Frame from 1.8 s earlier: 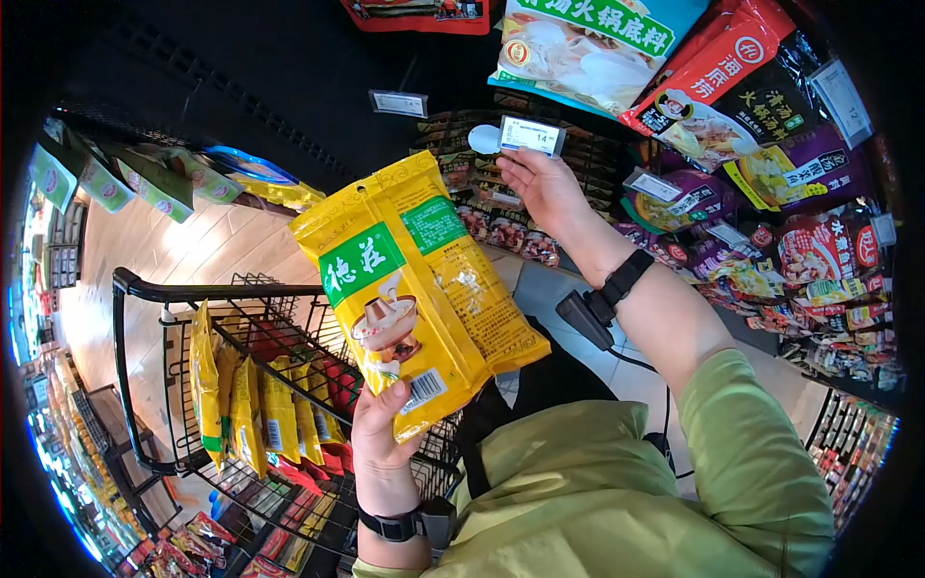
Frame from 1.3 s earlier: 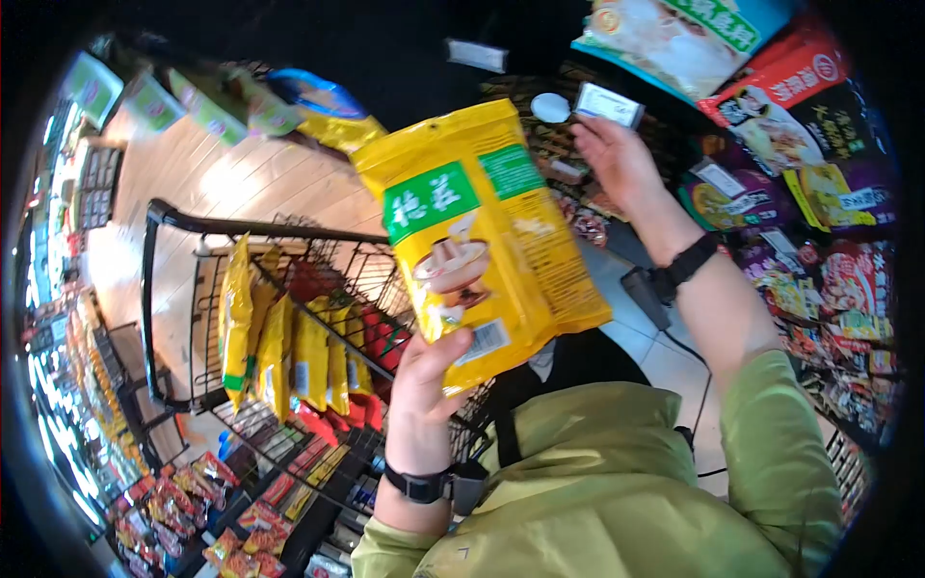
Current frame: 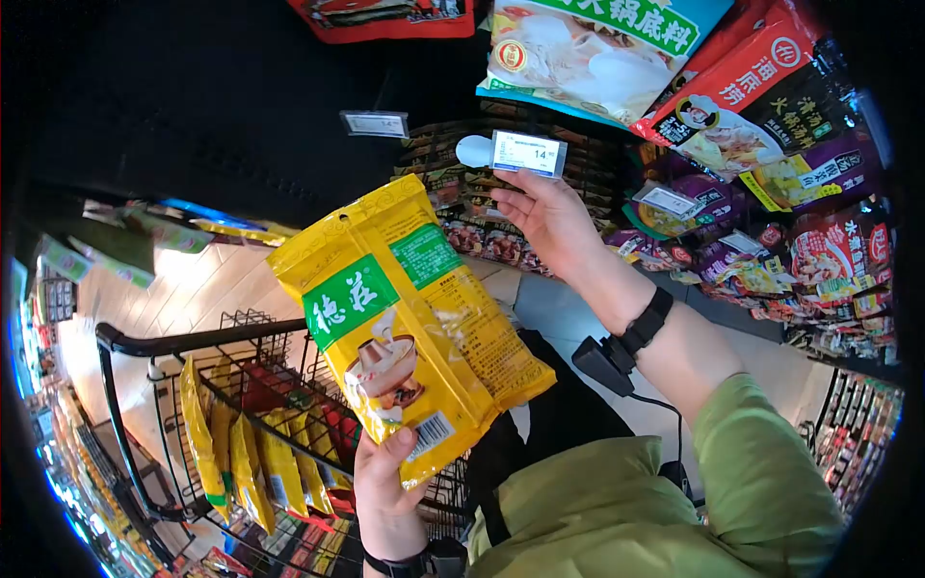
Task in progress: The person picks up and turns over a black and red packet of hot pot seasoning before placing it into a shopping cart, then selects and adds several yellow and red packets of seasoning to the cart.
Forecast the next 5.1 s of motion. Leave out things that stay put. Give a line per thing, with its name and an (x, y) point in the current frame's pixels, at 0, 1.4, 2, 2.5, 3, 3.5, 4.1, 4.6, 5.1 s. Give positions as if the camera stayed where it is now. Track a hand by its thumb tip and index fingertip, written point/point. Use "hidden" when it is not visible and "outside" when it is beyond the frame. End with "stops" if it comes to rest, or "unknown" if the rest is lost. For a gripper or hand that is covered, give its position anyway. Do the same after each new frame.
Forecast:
yellow hot pot seasoning packet: (408, 327) (419, 306) (487, 287) (488, 274) (514, 206) (504, 170) (499, 160) (500, 157) (504, 128)
left hand: (405, 435)/(401, 376) (410, 382)/(406, 342) (453, 399)/(458, 337) (478, 315)/(453, 241) (493, 194)/(483, 186) (484, 152)/(482, 146) (477, 131)/(472, 129) (478, 125)/(473, 122) (447, 213)/(441, 194)
right hand: (524, 171)/(510, 165) (517, 169)/(507, 163) (543, 193)/(509, 204) (530, 274)/(512, 265) (528, 187)/(527, 181) (545, 156)/(535, 151) (545, 148)/(544, 139) (541, 137)/(543, 128) (545, 130)/(553, 108)

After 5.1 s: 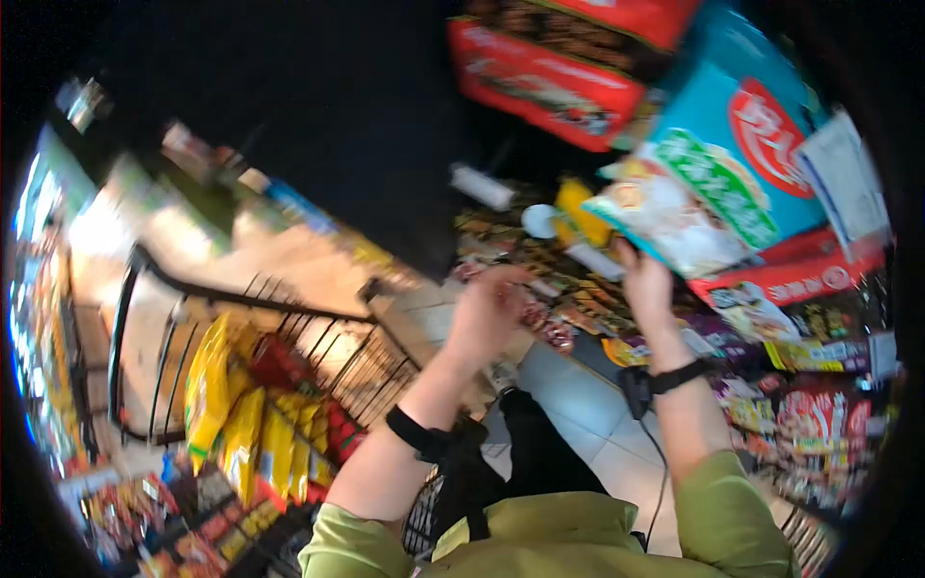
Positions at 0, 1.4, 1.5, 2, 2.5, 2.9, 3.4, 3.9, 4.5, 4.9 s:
yellow hot pot seasoning packet: (210, 383) (207, 402) (212, 418) (314, 416) (468, 376) (508, 381) (532, 362) (556, 293) (561, 276) (575, 242)
left hand: (519, 293)/(519, 273) (169, 478)/(174, 472) (170, 495)/(167, 480) outside/(287, 541) (372, 437)/(405, 408) (443, 408)/(452, 393) (492, 364)/(492, 359) (519, 298)/(516, 295) (522, 280)/(515, 274) (520, 286)/(503, 271)
right hand: (619, 244)/(633, 226) (522, 416)/(514, 394) (489, 432)/(476, 404) (351, 501)/(326, 448) (514, 412)/(498, 379) (601, 330)/(596, 309) (581, 328)/(581, 325) (609, 275)/(609, 262) (614, 264)/(611, 247) (627, 255)/(625, 241)

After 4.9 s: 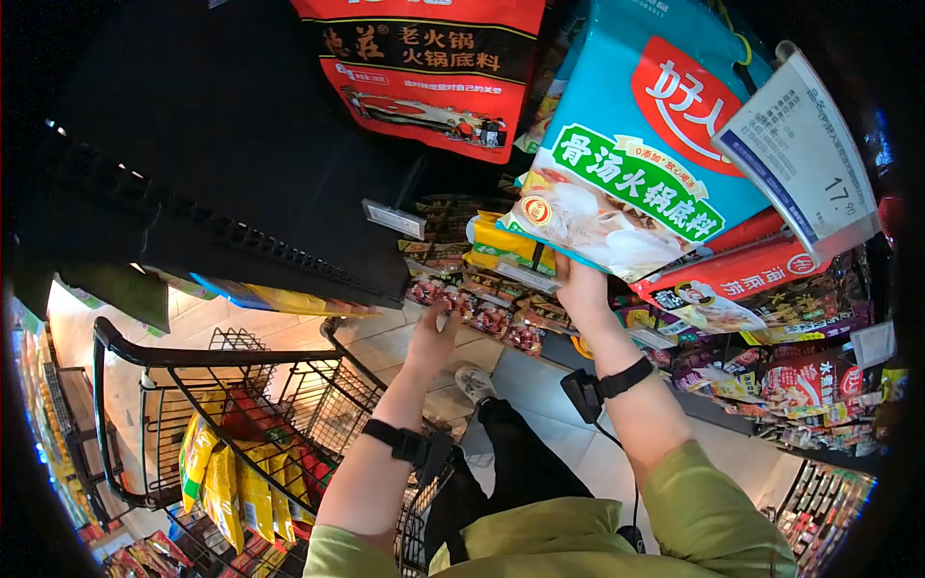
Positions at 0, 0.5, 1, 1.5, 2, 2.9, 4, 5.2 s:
yellow hot pot seasoning packet: (197, 460) (197, 460) (197, 460) (178, 480) (192, 541) (353, 436) (481, 362) (495, 295)
left hand: (457, 310)/(440, 296) (362, 498)/(353, 469) (172, 505)/(197, 516) (157, 515)/(168, 515) outside (273, 522)/(296, 497) (438, 379)/(430, 369) (454, 300)/(450, 287)
right hand: (564, 260)/(559, 247) (561, 277)/(565, 244) (476, 407)/(459, 393) (386, 477)/(366, 465) outside/(183, 560) (366, 473)/(368, 401) (515, 332)/(517, 327) (540, 275)/(545, 262)

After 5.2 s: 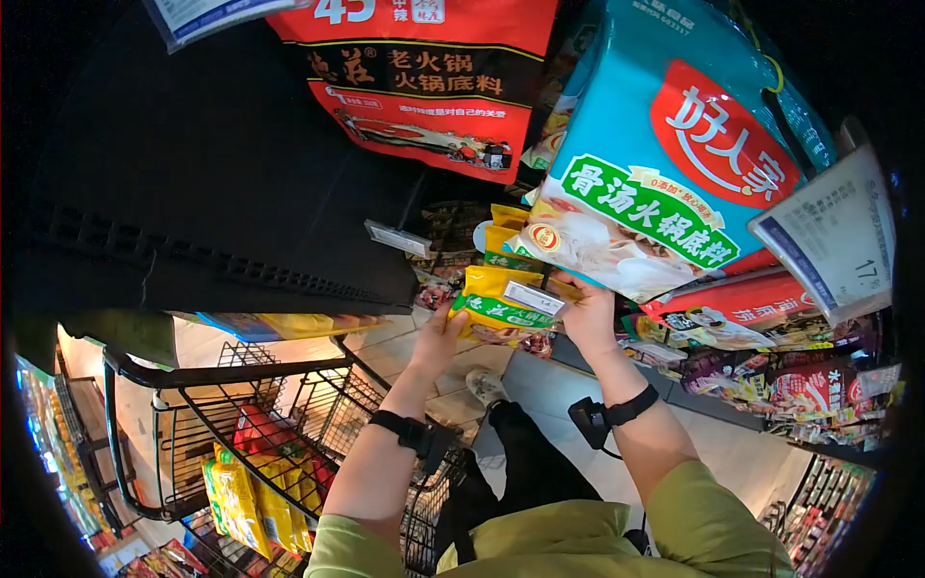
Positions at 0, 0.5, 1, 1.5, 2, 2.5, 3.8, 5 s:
yellow hot pot seasoning packet: (504, 305) (507, 294) (511, 268) (528, 261) stops
yellow hot pot seasoning packet: (231, 501) (231, 501) (231, 501) (231, 501) (235, 505) (227, 508) (386, 480) (513, 314)
left hand: (463, 315)/(458, 301) (464, 303)/(454, 289) (459, 317)/(442, 296) (380, 518)/(365, 487) (228, 539)/(248, 545) (230, 534)/(223, 532) (300, 523)/(323, 504) (466, 311)/(473, 306)
right hand: (549, 290)/(554, 277) (550, 283)/(551, 271) (564, 268)/(561, 255) (577, 281)/(572, 250) (521, 390)/(521, 353) (399, 481)/(371, 462) (459, 520)/(403, 485) (549, 288)/(548, 280)

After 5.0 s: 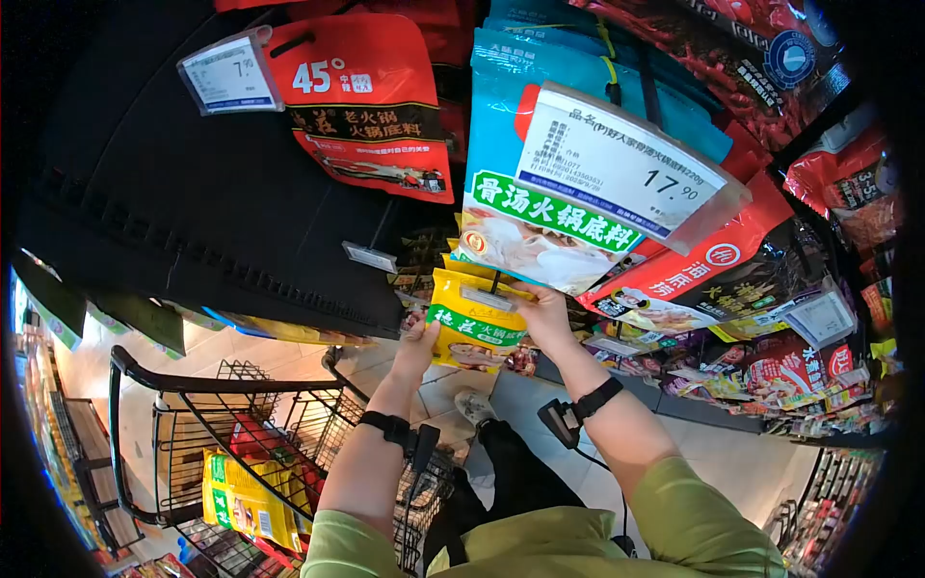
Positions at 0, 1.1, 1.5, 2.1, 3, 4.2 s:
yellow hot pot seasoning packet: (478, 322) (487, 278) (501, 270) stops
yellow hot pot seasoning packet: (243, 499) (243, 499) (243, 499) (246, 494) (233, 488) (395, 450)
left hand: (435, 322)/(442, 318) (429, 392)/(429, 370) (241, 539)/(236, 538) (245, 518)/(240, 521) outside (339, 510)/(349, 484)
right hand: (504, 294)/(504, 288) (512, 275)/(520, 263) (506, 342)/(526, 309) (429, 447)/(407, 429) (241, 556)/(222, 532) (400, 423)/(409, 406)

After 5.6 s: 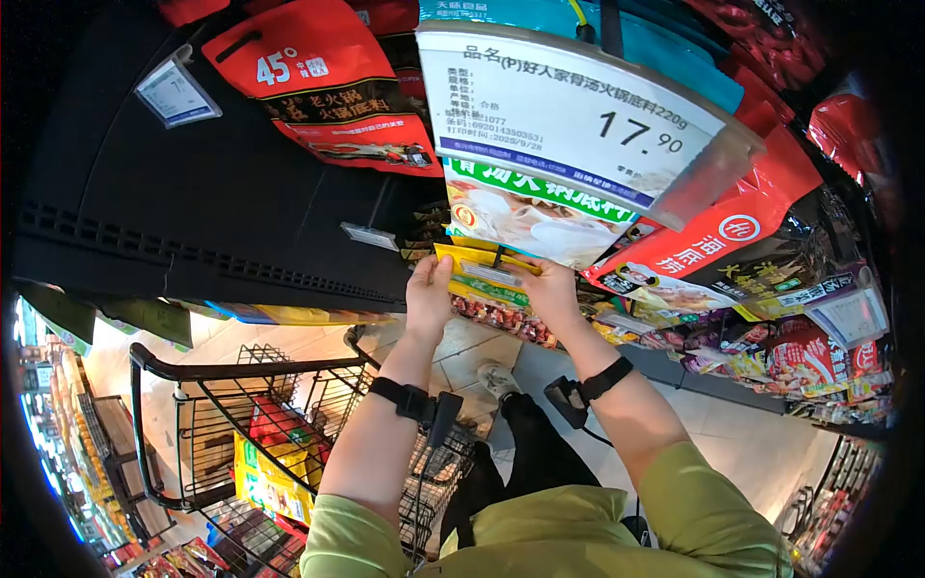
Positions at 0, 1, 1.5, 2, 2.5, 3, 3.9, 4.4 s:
yellow hot pot seasoning packet: (487, 279) (496, 262) (484, 270) (482, 280) stops
yellow hot pot seasoning packet: (273, 477) (273, 477) (273, 477) (273, 477) (270, 486) (232, 541) (217, 539) (251, 525)
left hand: (447, 258)/(452, 259) (465, 240)/(462, 227) (418, 353)/(418, 333) (274, 524)/(270, 530) (282, 503)/(280, 499) outside/(243, 563) outside/(240, 556) outside/(279, 547)
right hand: (511, 267)/(512, 259) (520, 246)/(521, 233) (529, 276)/(531, 245) (493, 392)/(465, 369) (370, 472)/(344, 465) (281, 557)/(253, 516) outside/(237, 561) (277, 559)/(253, 507)

